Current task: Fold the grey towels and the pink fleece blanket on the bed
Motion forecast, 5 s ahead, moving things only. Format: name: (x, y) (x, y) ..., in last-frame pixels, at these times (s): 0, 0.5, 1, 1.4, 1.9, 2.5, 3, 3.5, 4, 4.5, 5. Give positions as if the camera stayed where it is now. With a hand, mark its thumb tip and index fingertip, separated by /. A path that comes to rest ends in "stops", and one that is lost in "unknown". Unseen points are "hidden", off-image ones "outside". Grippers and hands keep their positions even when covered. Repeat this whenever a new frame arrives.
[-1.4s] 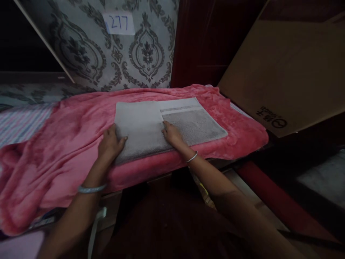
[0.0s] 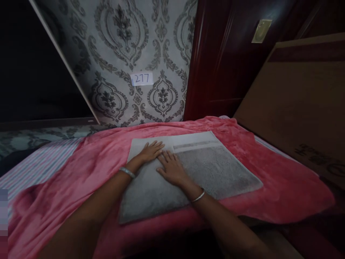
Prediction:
grey towel: (183, 171) (183, 171) (183, 171) (183, 171) (183, 171) (183, 171) (181, 174) (178, 177) (163, 177) (166, 174) (166, 169)
left hand: (161, 151)/(164, 146) (165, 146)/(167, 140) (153, 154)/(152, 146) (149, 156)/(148, 149) (146, 155)/(145, 149) (136, 161)/(136, 155) (131, 160)/(131, 156) (128, 161)/(139, 155) (131, 162)/(139, 158) (161, 146)/(161, 145) (157, 145)/(159, 137)
right hand: (156, 170)/(157, 156) (157, 169)/(158, 157) (158, 170)/(158, 157) (159, 173)/(159, 159) (171, 193)/(169, 177) (236, 170)/(237, 160) (250, 168)/(251, 170) (239, 158)/(238, 159) (172, 191)/(163, 176) (178, 188)/(166, 174) (169, 192)/(154, 177)

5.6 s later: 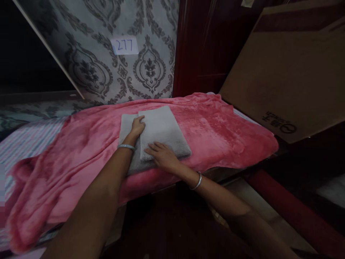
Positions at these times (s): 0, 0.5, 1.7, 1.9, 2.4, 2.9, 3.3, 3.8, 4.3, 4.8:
left hand: (144, 125)/(145, 117) (145, 123)/(143, 115) (167, 125)/(170, 120) (174, 127)/(176, 120) (172, 118)/(171, 112) (167, 115)/(168, 111) (156, 126)/(158, 119) (152, 125)/(154, 120) (149, 122)/(153, 120) (148, 122)/(150, 119)
right hand: (153, 158)/(143, 151) (148, 157)/(144, 151) (162, 146)/(158, 141) (163, 153)/(157, 142) (163, 154)/(156, 143) (164, 153)/(157, 144) (141, 161)/(134, 152) (147, 170)/(139, 159) (148, 160)/(141, 159) (143, 163)/(141, 162)

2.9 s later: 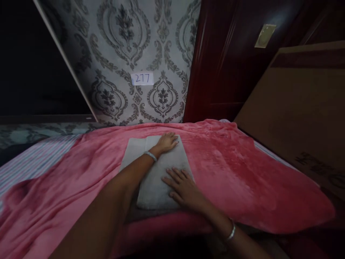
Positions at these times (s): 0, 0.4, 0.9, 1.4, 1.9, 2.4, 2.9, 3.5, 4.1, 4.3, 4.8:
left hand: (177, 142)/(179, 137) (164, 154)/(166, 146) (160, 152)/(163, 146) (157, 148)/(161, 145) (155, 149)/(159, 145) (165, 154)/(166, 144) (171, 149)/(171, 141) (179, 154)/(178, 144) (157, 195)/(163, 180) (148, 222)/(154, 198) (135, 208)/(149, 197)
right hand: (169, 194)/(162, 179) (141, 202)/(135, 186) (146, 217)/(139, 199) (149, 202)/(141, 197) (141, 208)/(140, 203) (141, 212)/(133, 198) (146, 205)/(138, 189) (156, 201)/(148, 186) (176, 199)/(170, 187) (190, 210)/(182, 190) (191, 206)/(177, 190)

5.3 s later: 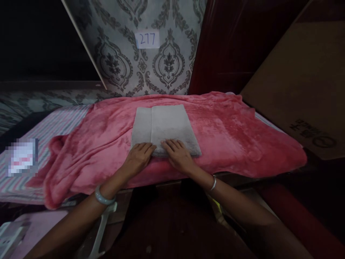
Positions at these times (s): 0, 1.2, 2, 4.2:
grey towel: (164, 130) (173, 153) (168, 119) (167, 134)
left hand: (149, 152)/(156, 147) (137, 147)/(138, 130) (141, 137)/(146, 137) (145, 115)/(144, 116)
right hand: (170, 155)/(160, 143) (197, 136)/(186, 134) (173, 63)/(167, 60) (190, 121)/(191, 123)

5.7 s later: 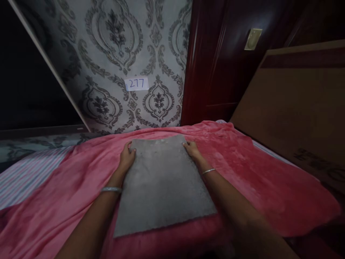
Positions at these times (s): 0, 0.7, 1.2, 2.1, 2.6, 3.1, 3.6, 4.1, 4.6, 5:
left hand: (135, 150)/(131, 142) (137, 161)/(130, 151) (133, 185)/(129, 169) (152, 222)/(160, 204) (153, 213)/(159, 204) (153, 211)/(157, 205) (154, 220)/(162, 205) (156, 221)/(164, 208) (158, 218)/(165, 208) (159, 223)/(167, 210)
right hand: (181, 144)/(180, 146) (190, 163)/(188, 164) (195, 179)/(197, 179) (189, 214)/(182, 199) (186, 208)/(180, 202) (187, 212)/(179, 202) (188, 210)/(179, 204) (188, 217)/(180, 205) (191, 217)/(179, 204) (191, 212)/(178, 199)

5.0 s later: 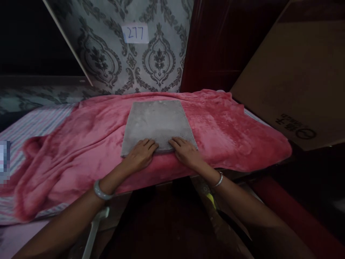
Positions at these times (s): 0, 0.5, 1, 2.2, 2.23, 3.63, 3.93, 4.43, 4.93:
grey towel: (158, 127) (158, 127) (157, 126) (137, 154) (137, 154) (153, 140) stops
left hand: (152, 153)/(159, 147) (156, 147)/(161, 143) (158, 157)/(159, 158) (108, 163)/(105, 158) (108, 162)/(105, 158) (121, 119)/(119, 121) (120, 119)/(118, 122) (120, 118)/(117, 122) (152, 120)/(150, 113)
right hand: (177, 149)/(168, 141) (177, 147)/(167, 139) (174, 140)/(166, 138) (160, 114)/(162, 117) (159, 114)/(161, 118) (179, 115)/(181, 117) (181, 115)/(181, 118) (181, 116)/(182, 120) (159, 115)/(161, 109)

